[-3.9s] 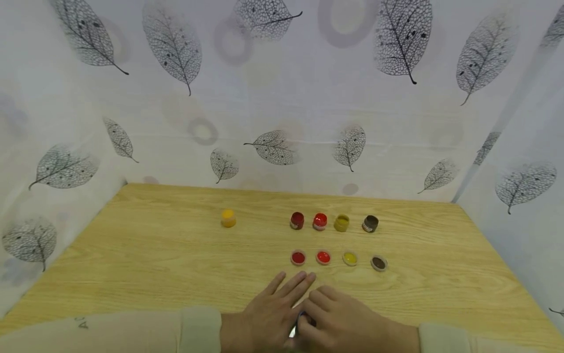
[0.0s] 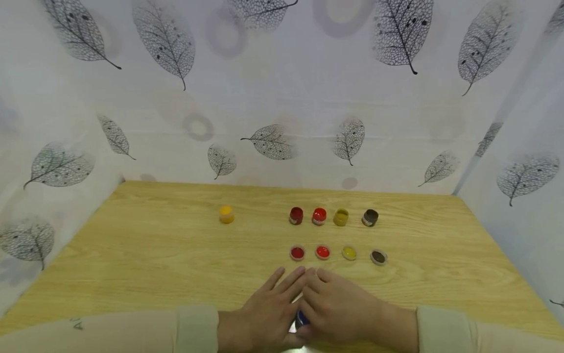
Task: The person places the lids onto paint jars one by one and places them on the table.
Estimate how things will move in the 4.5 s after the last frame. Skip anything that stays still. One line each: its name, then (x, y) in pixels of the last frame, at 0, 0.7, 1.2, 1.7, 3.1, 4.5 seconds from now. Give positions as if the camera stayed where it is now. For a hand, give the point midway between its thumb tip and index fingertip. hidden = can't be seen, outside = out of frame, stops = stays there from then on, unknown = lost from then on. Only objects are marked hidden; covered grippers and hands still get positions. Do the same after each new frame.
blue paint jar: (301, 323) (301, 323) (303, 323) (302, 323) (301, 320) (268, 287)
blue paint jar lid: (303, 318) (303, 318) (305, 318) (304, 317) (302, 315) (269, 283)
left hand: (318, 311) (318, 309) (320, 309) (319, 309) (317, 311) (274, 285)
right hand: (302, 321) (302, 320) (306, 318) (304, 320) (301, 315) (329, 306)

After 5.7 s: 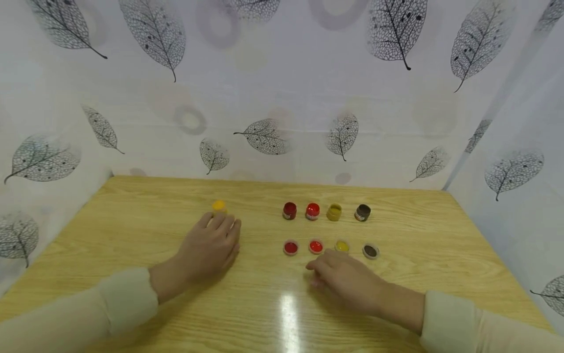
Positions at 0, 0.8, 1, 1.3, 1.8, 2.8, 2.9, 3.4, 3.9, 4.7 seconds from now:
dark red paint jar: (289, 211) (289, 211) (289, 211) (289, 211) (289, 210) (278, 241) (279, 250) (282, 311) (285, 327) (287, 289)
dark red paint jar lid: (291, 247) (291, 247) (291, 247) (291, 247) (289, 248) (302, 268) (308, 274) (327, 299) (332, 301) hidden
left hand: (237, 233) (280, 217) (285, 212) (290, 207) (294, 204) (286, 234) (286, 241) (295, 299) (302, 316) (293, 278)
right hand: (308, 277) (300, 256) (296, 250) (290, 252) (290, 249) (302, 269) (307, 276) (327, 302) stops

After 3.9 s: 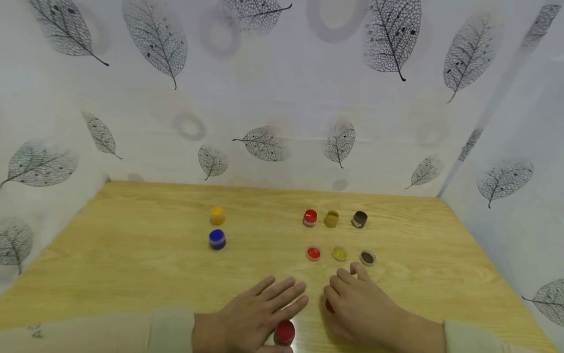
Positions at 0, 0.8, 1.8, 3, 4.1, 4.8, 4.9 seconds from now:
dark red paint jar: (284, 332) (285, 294) (286, 292) (287, 295) hidden hidden (284, 294)
dark red paint jar lid: (330, 306) hidden hidden (304, 289) (286, 289) stops
left hand: (299, 321) (291, 283) stops
right hand: (330, 309) (328, 309) (323, 293) (302, 299) (286, 298) (285, 302) (284, 302)

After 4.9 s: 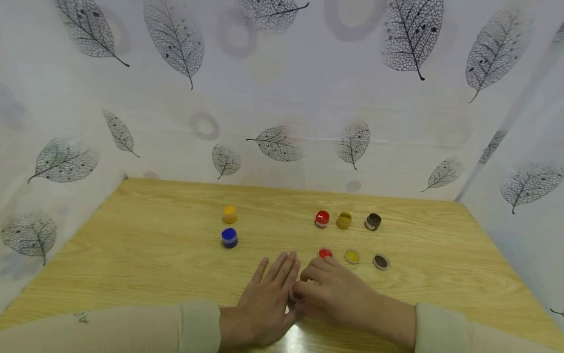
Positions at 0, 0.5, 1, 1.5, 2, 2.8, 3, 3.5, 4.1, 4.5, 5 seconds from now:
right hand: (296, 303) (299, 298) (297, 301) (298, 300) (295, 297) (303, 293) (303, 290) (301, 298) (299, 291) stops

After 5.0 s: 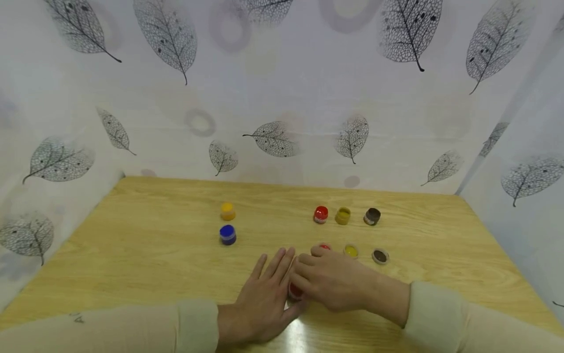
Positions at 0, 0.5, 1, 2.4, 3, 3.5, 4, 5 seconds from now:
dark red paint jar: (294, 293) hidden hidden (297, 292) (295, 290) (254, 278) (220, 268) hidden
dark red paint jar lid: (296, 288) hidden hidden (298, 286) (296, 286) (254, 273) (220, 263) hidden
right hand: (297, 289) (294, 289) (293, 290) (314, 292) (332, 295) (331, 297) (329, 296) (340, 245)

